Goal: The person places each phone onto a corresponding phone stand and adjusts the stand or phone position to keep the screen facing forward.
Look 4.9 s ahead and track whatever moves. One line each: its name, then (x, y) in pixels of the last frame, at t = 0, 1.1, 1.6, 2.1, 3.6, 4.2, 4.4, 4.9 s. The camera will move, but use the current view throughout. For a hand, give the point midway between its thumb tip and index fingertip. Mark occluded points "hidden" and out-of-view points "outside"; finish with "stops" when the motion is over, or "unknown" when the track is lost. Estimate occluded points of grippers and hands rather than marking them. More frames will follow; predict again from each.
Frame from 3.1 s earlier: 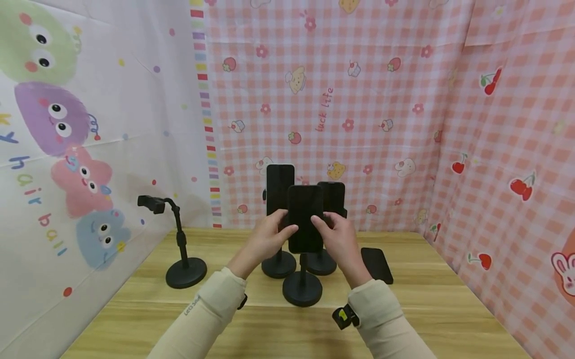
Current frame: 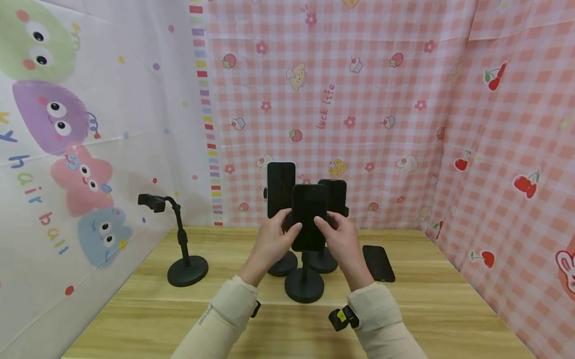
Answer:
left hand: (295, 216) (294, 224) (293, 239) (294, 253) (261, 291) (243, 288) (238, 288) (222, 279)
right hand: (317, 212) (319, 227) (319, 238) (320, 246) (332, 287) (335, 301) stops

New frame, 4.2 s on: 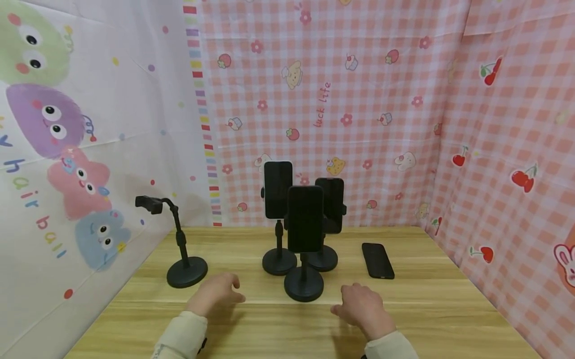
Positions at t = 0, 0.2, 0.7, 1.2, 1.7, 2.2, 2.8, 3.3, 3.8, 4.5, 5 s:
black phone stand with round base: (181, 240) (181, 240) (181, 240) (181, 240) (181, 240) (181, 240) (182, 240) (182, 240) (181, 240) (189, 242) (200, 243)
left hand: (242, 288) (237, 288) (221, 279) (204, 271) (189, 265) (181, 246) (185, 236) (186, 235) (186, 236) (194, 239) (205, 242)

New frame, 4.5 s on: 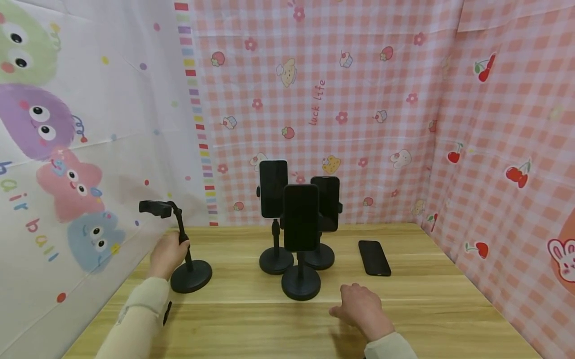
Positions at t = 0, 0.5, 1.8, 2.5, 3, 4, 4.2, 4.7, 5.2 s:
black phone stand with round base: (184, 242) (195, 244) (223, 250) (230, 252) stops
left hand: (190, 240) (200, 242) (227, 247) (235, 249) (237, 248) (237, 239) (236, 233) (235, 220) (243, 216)

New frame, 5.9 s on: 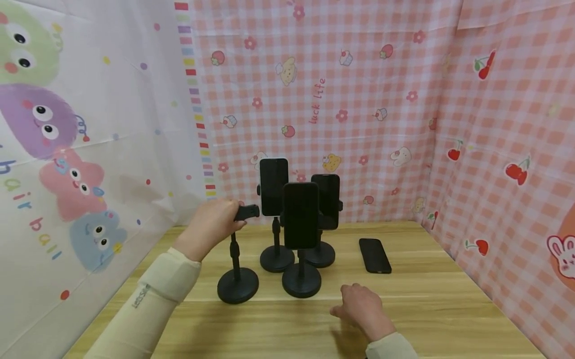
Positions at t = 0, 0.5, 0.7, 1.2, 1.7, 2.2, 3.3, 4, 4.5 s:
left hand: (241, 220) (238, 216) (238, 215) (239, 216) (239, 217) (240, 218) (235, 212) (225, 221) (217, 234)
right hand: (334, 299) (333, 298) (333, 298) (339, 295) (345, 288) (354, 276) (368, 259) (365, 262) (364, 266)

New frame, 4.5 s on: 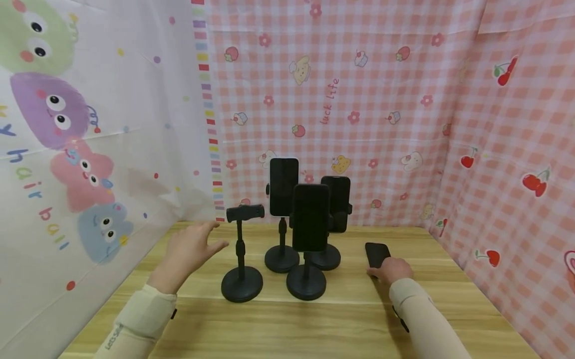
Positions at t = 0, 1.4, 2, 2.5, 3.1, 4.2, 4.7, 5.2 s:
black smartphone: (379, 258) (381, 261) (381, 265) (382, 268) (382, 270) (379, 263) (377, 256) (373, 245)
left hand: (225, 232) (223, 270) (224, 277) (222, 288) stops
right hand: (371, 271) (378, 267) (379, 270) (378, 271) (380, 274) (376, 269) (370, 266) (366, 257)

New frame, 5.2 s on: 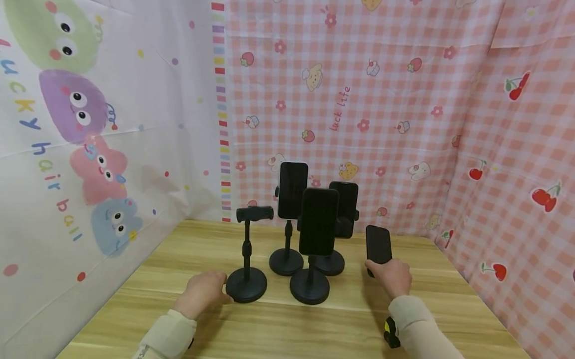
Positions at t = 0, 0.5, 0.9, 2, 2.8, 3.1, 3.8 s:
black smartphone: (379, 251) (380, 247) (382, 248) (373, 256) (364, 252) (361, 251) (349, 250)
left hand: (229, 291) (230, 290) (230, 289) (235, 287) (238, 284) (238, 282) (237, 267)
right hand: (371, 264) (371, 259) (371, 260) (365, 266) (355, 263) (351, 263) (340, 262)

